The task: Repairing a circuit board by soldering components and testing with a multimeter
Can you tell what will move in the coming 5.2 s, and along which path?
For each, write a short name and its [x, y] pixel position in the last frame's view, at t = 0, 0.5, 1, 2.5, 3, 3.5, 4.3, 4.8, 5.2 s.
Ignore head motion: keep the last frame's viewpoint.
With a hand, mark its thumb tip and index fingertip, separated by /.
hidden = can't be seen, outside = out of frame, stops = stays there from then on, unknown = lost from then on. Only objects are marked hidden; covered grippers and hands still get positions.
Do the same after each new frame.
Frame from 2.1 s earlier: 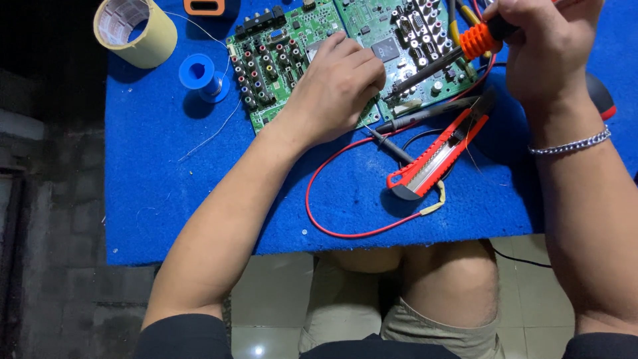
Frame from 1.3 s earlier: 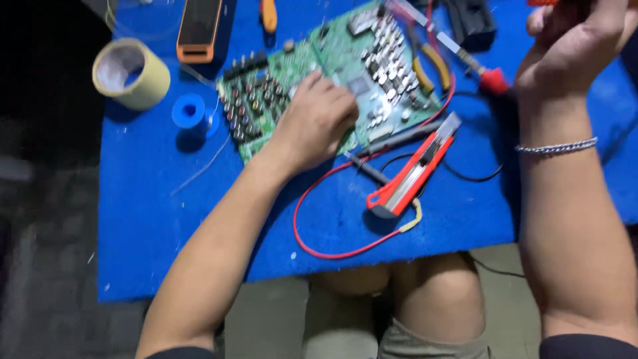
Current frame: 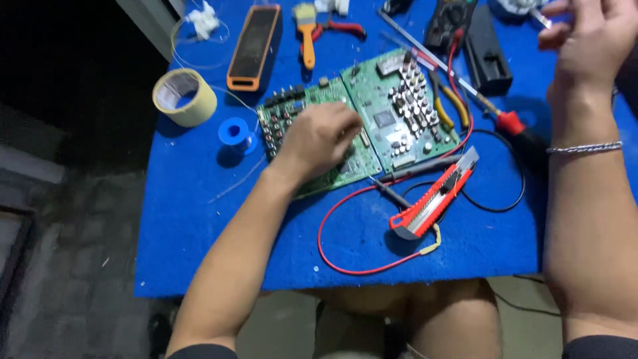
orange soldering iron: [551, 32] [571, 53] [571, 53] hidden hidden hidden hidden [461, 103] [448, 110]
blue solder spool: [236, 136] [236, 136] [236, 136] [292, 83] [360, 131] [357, 155] [355, 151] [354, 155] [354, 157]
left hand: [358, 129]/[357, 130] [372, 139]/[370, 135] [358, 127]/[358, 129] [304, 84]/[286, 46] [371, 154]/[358, 107] [378, 179]/[360, 145] [366, 172]/[357, 144] [361, 177]/[361, 149] [361, 179]/[360, 150]

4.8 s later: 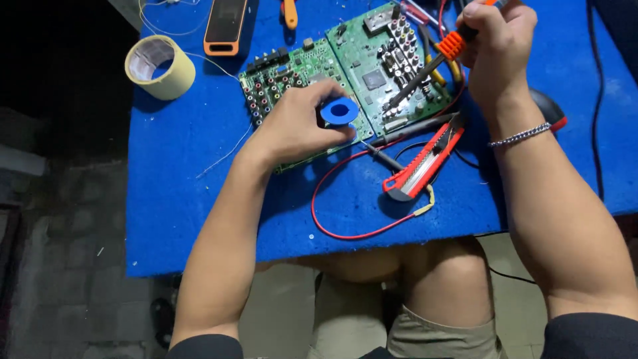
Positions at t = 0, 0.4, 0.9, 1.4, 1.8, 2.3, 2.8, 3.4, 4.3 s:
orange soldering iron: [453, 44] [443, 52] stops
right hand: [468, 11]/[468, 24] [455, 25]/[454, 35] [456, 25]/[469, 38] [455, 27]/[475, 38] [468, 24]/[486, 38] [458, 28]/[476, 38] [457, 28]/[472, 37] [457, 27]/[474, 37] [461, 26]/[477, 40]

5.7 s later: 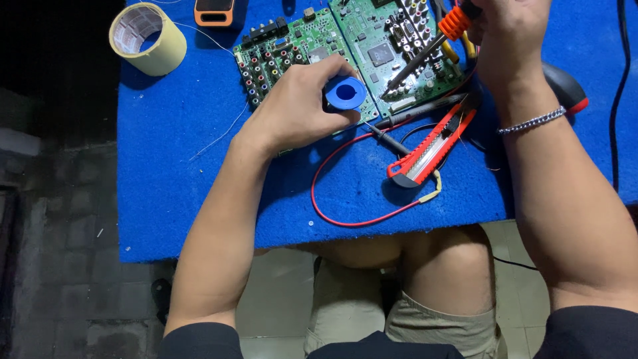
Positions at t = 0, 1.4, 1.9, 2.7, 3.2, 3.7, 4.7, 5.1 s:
orange soldering iron: [456, 22] [451, 23] [454, 20] [474, 14] [496, 4] [472, 15] [450, 24] [450, 24]
blue solder spool: [345, 94] [344, 92] [329, 64] [208, 55] [211, 72] stops
left hand: [355, 120]/[352, 84] [354, 116]/[350, 83] [353, 82]/[338, 51] [223, 61]/[191, 40] [358, 68]/[358, 49] [368, 83]/[363, 84] stops
right hand: outside/[484, 9] [475, 10]/[483, 21] [479, 6]/[487, 15] outside outside/[527, 4] [495, 1]/[520, 16] [475, 6]/[494, 16] [471, 9]/[487, 19]

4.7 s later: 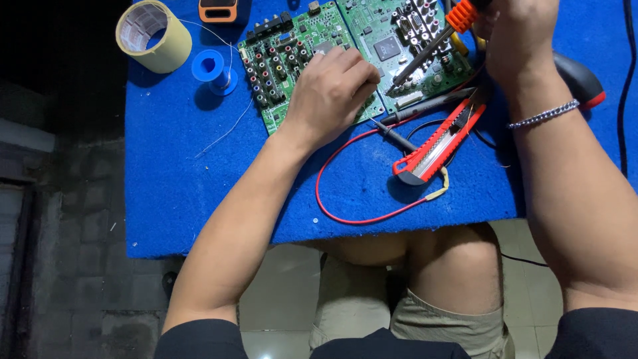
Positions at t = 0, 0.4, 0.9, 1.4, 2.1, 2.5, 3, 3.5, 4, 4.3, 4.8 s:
orange soldering iron: [462, 15] [461, 15] [460, 15] [460, 14] [463, 13] [469, 10] [467, 11] [460, 12] [471, 9] [468, 10] outside
right hand: outside/[509, 6] outside/[501, 9] [485, 4]/[491, 0] outside outside/[504, 3] outside/[513, 3] [490, 7]/outside [501, 4]/outside [488, 2]/[506, 3] outside/[511, 4] unknown

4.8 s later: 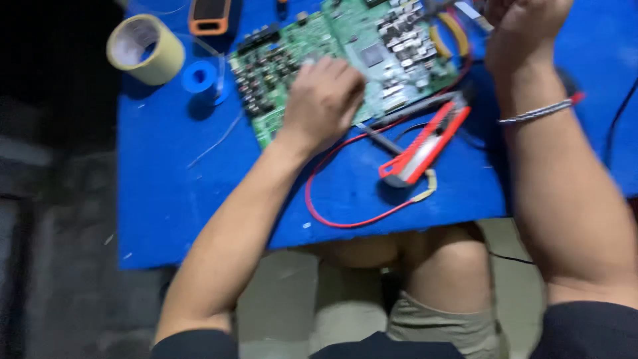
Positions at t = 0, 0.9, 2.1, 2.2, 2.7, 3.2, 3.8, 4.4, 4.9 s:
red utility knife: [426, 146] [426, 146] [426, 146] [426, 146] [426, 146] [426, 146] [424, 140] [526, 93] [478, 34]
multimeter probe with red lead: [383, 142] [383, 142] [383, 142] [383, 142] [383, 142] [383, 142] [399, 143] [404, 137] [350, 93]
multimeter probe with black lead: [413, 110] [413, 110] [413, 110] [413, 110] [413, 110] [413, 110] [421, 108] [414, 109] [392, 39]
left hand: [363, 88]/[357, 88] [344, 78]/[336, 66] [335, 93]/[328, 93] [335, 94]/[328, 93] [366, 125]/[386, 110] [396, 138]/[396, 117] [382, 128]/[387, 118] [375, 125]/[370, 113] [346, 84]/[351, 76]

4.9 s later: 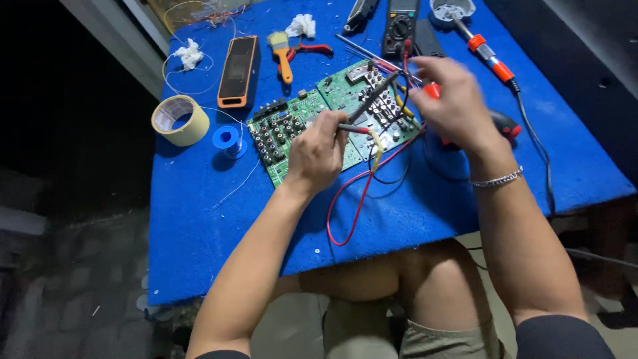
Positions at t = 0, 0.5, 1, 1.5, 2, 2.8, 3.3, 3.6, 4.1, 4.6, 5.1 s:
red utility knife: [433, 95] [435, 104] [437, 112] stops
multimeter probe with red lead: [351, 128] [293, 108] [310, 125] [295, 135] [295, 140] [296, 149] [309, 93] [309, 90] [312, 91] [307, 91] [307, 90]
multimeter probe with black lead: [374, 97] [411, 96] [393, 123] [387, 133] [384, 135] [387, 123] [371, 91] [364, 88] [360, 99] [361, 100] [367, 99]
left hand: [343, 130]/[346, 124] [311, 110]/[324, 110] [325, 122]/[321, 123] [305, 119]/[301, 119] [315, 137]/[314, 133] [316, 134]/[313, 137] [325, 96]/[323, 94] [326, 96]/[321, 93] [326, 96]/[323, 94] [319, 96]/[319, 100] [317, 97]/[318, 105]
right hand: [415, 96]/[412, 66] [386, 91]/[385, 94] [364, 121]/[363, 121] [360, 120]/[358, 119] [358, 115]/[366, 119] [360, 113]/[357, 109] [349, 87]/[348, 80] [348, 89]/[346, 85] [342, 103]/[341, 97] [345, 107]/[343, 106] [347, 108]/[344, 107]

